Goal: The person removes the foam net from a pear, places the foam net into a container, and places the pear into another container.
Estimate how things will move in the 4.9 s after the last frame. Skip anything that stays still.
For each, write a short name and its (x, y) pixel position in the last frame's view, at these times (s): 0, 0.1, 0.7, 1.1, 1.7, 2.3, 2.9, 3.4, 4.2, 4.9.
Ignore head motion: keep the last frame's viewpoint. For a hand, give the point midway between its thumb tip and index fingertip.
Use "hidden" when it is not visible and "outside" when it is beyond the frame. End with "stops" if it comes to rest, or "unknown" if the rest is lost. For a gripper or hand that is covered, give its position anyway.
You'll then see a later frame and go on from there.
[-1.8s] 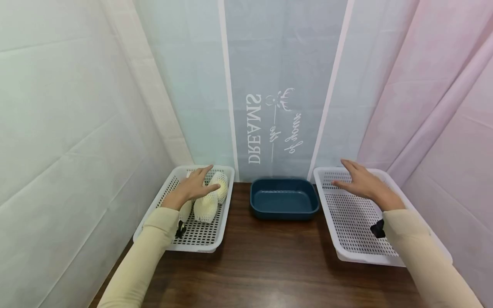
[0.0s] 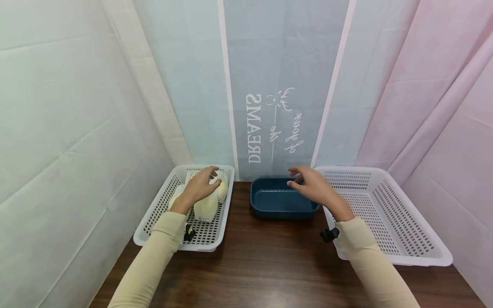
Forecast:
right hand: (292, 177) (289, 178) (273, 184) (267, 187) (254, 192) (241, 196) (236, 198) (231, 201) stops

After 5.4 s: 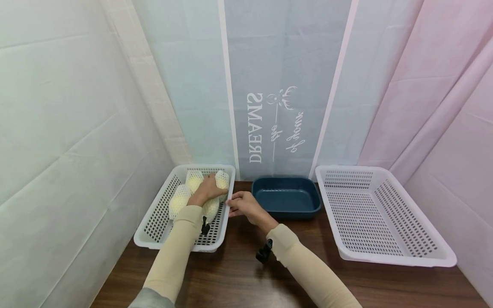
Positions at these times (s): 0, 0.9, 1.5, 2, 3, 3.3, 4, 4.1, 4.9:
yellow pear: (221, 182) (222, 177) (222, 173) (224, 170) (230, 166) (235, 165) (241, 166) (242, 167) (248, 171)
white foam net: (222, 182) (222, 177) (222, 173) (224, 170) (230, 166) (235, 166) (241, 168) (242, 168) (248, 172)
left hand: (223, 182) (224, 176) (224, 171) (227, 168) (234, 164) (239, 164) (247, 164) (248, 165) (254, 170)
right hand: (230, 203) (230, 203) (230, 202) (230, 202) (245, 179) (247, 175) (253, 170) (254, 171) (260, 173)

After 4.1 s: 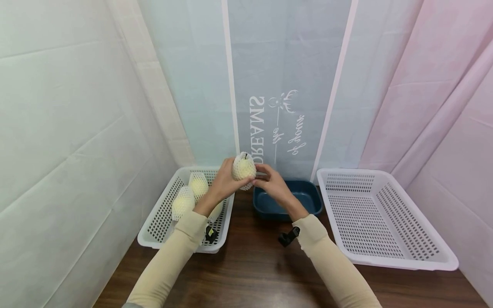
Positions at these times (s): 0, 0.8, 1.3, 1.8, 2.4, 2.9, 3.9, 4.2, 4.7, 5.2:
yellow pear: (244, 169) (250, 173) (257, 175) (264, 178) (270, 185) (273, 193) (277, 215) (276, 220) (274, 229) (272, 231)
white foam net: (244, 170) (250, 174) (257, 176) (264, 179) (270, 186) (273, 194) (277, 216) (276, 221) (274, 230) (272, 232)
left hand: (250, 167) (256, 172) (262, 174) (268, 179) (274, 185) (277, 193) (283, 217) (282, 223) (280, 230) (279, 234)
right hand: (255, 173) (261, 175) (269, 176) (277, 179) (284, 187) (288, 196) (290, 218) (289, 225) (286, 232) (286, 237)

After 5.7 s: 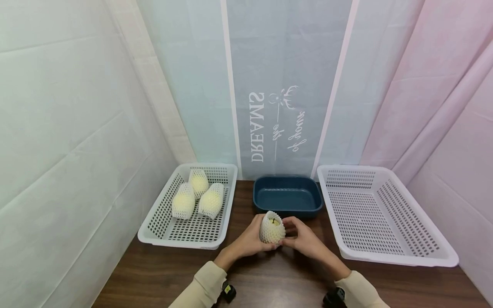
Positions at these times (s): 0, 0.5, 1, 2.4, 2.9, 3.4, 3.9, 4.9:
right hand: (285, 234) (282, 219) (274, 218) (278, 231) (276, 230) (276, 232) (275, 234) (279, 226)

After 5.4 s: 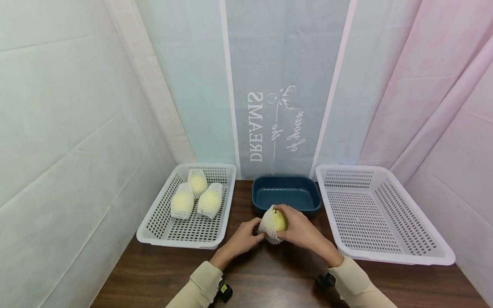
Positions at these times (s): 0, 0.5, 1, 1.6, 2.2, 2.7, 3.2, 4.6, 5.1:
yellow pear: (277, 222) (278, 218) (280, 214) (281, 209) (283, 205) (287, 201) (292, 196) (307, 183) (312, 181)
white foam net: (269, 227) (269, 225) (270, 223) (272, 221) (274, 221) (276, 220) (277, 218) (282, 207) (284, 205)
left hand: (271, 231) (271, 230) (272, 228) (273, 225) (273, 224) (274, 223) (274, 223) (278, 216) (281, 213)
right hand: (278, 221) (278, 219) (279, 215) (282, 210) (285, 205) (289, 201) (293, 195) (311, 181) (316, 178)

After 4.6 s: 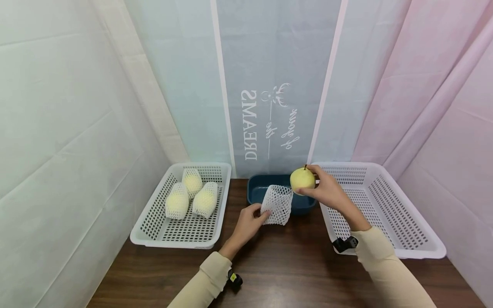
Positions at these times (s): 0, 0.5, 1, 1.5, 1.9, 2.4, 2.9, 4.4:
yellow pear: (302, 181) (307, 179) (312, 177) (317, 174) (321, 174) (326, 174) (329, 176) (330, 182)
white foam net: (277, 205) (279, 203) (282, 201) (286, 196) (289, 193) (290, 190) (291, 184) (293, 185)
left hand: (274, 214) (276, 211) (280, 209) (283, 206) (287, 202) (289, 196) (290, 191) (291, 191)
right hand: (306, 179) (311, 176) (315, 173) (320, 171) (325, 171) (331, 171) (334, 172) (337, 179)

